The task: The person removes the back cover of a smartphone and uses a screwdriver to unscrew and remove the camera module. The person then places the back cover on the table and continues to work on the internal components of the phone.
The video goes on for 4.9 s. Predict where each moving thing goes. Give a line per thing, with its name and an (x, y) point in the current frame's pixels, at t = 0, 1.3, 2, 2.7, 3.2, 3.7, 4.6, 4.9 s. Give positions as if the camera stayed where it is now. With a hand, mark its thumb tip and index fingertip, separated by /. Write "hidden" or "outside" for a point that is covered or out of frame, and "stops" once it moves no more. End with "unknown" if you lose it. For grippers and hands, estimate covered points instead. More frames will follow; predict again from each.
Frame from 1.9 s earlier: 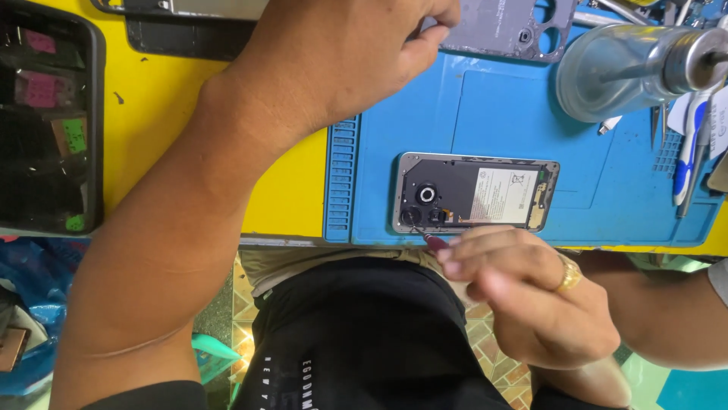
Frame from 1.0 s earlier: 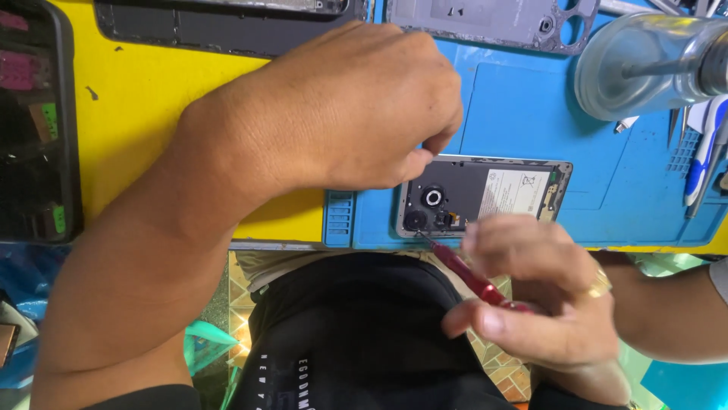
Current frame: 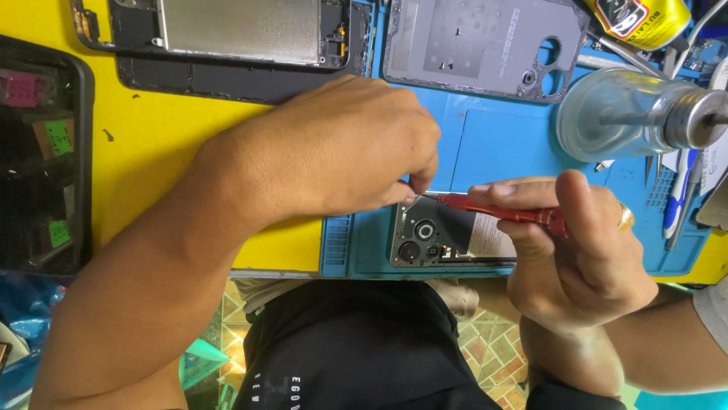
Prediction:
red precision screwdriver: (498, 211) (488, 242) (486, 246) (496, 247) (507, 257) (492, 268) (484, 276) (476, 271)
left hand: (401, 193)/(414, 189) (435, 88)/(458, 82) (411, 195)/(419, 187) (415, 201)/(423, 202) (416, 209)/(425, 203) (434, 162)/(402, 163) (417, 196)/(428, 199) (402, 203)/(415, 212)
right hand: (515, 207)/(574, 180) (461, 284)/(478, 245) (475, 278)/(501, 243) (493, 253)/(519, 236) (525, 268)/(569, 269) (504, 265)/(546, 267) (493, 301)/(492, 291) (474, 291)/(508, 287)

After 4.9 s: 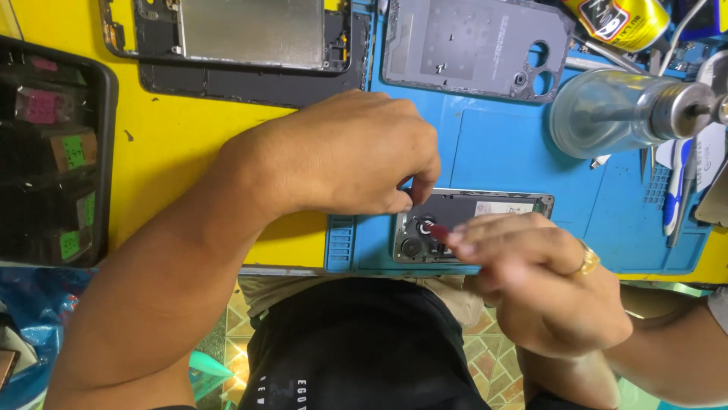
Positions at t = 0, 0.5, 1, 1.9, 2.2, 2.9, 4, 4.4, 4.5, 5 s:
red precision screwdriver: (464, 247) (470, 251) (468, 246) (507, 241) (469, 228) (438, 243) (436, 233) (447, 228) (434, 235) (464, 236)
left hand: (396, 193)/(409, 203) (389, 182)/(411, 188) (390, 219)/(403, 207) (390, 189)/(394, 199) (396, 179)/(409, 180) (436, 69)/(443, 73) (382, 185)/(402, 194) (381, 187)/(399, 198) (380, 186)/(402, 197) (390, 207)/(397, 204)
right hand: (464, 271)/(493, 257) (497, 275)/(457, 261) (472, 250)/(506, 247) (521, 260)/(613, 237) (488, 233)/(527, 214) (437, 258)/(449, 265) (425, 286)/(449, 257) (442, 265)/(467, 236) (430, 274)/(454, 256) (478, 235)/(513, 224)

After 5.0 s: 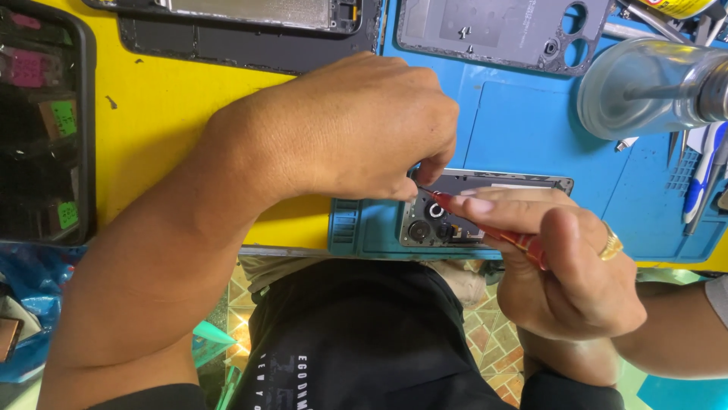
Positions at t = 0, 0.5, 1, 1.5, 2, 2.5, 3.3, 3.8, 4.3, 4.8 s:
red precision screwdriver: (491, 225) (505, 252) (462, 273) (471, 267) (472, 271) (476, 276) (492, 291) (459, 304) stops
left hand: (403, 188)/(411, 184) (393, 180)/(403, 191) (402, 179)/(409, 190) (458, 92)/(465, 86) (458, 88)/(451, 89) (409, 231)/(403, 220) (416, 228)/(405, 223) (415, 226)/(408, 224) (412, 225)/(415, 222) (411, 248)/(402, 245)
right hand: (503, 223)/(561, 218) (518, 260)/(598, 253) (436, 294)/(462, 300) (443, 299)/(478, 293) (470, 306)/(475, 290) (473, 303)/(478, 293) (514, 290)/(552, 304) (433, 322)/(456, 327) (468, 319)/(466, 320) (475, 333)/(470, 324)

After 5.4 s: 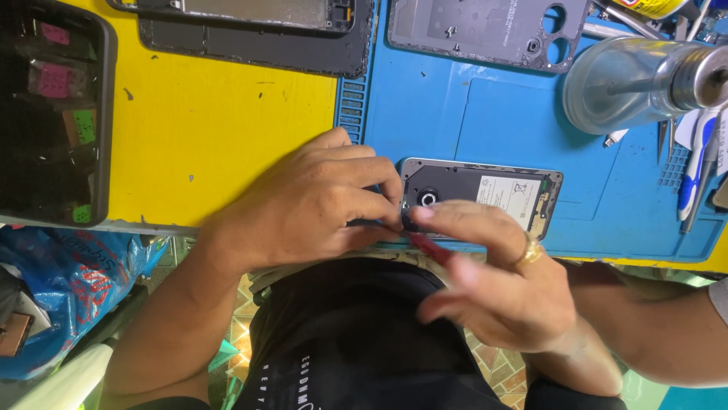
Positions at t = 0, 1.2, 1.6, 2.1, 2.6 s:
red precision screwdriver: (445, 257) (582, 263) (686, 229) (686, 224) (680, 231)
left hand: (398, 238)/(392, 228) (404, 212)/(403, 205) (449, 32)/(435, 46) (412, 59)/(407, 89) (465, 10)/(472, 14)
right hand: (432, 316)/(447, 275) (584, 260)/(692, 292) (687, 230)/outside (656, 213)/outside (656, 222)/outside

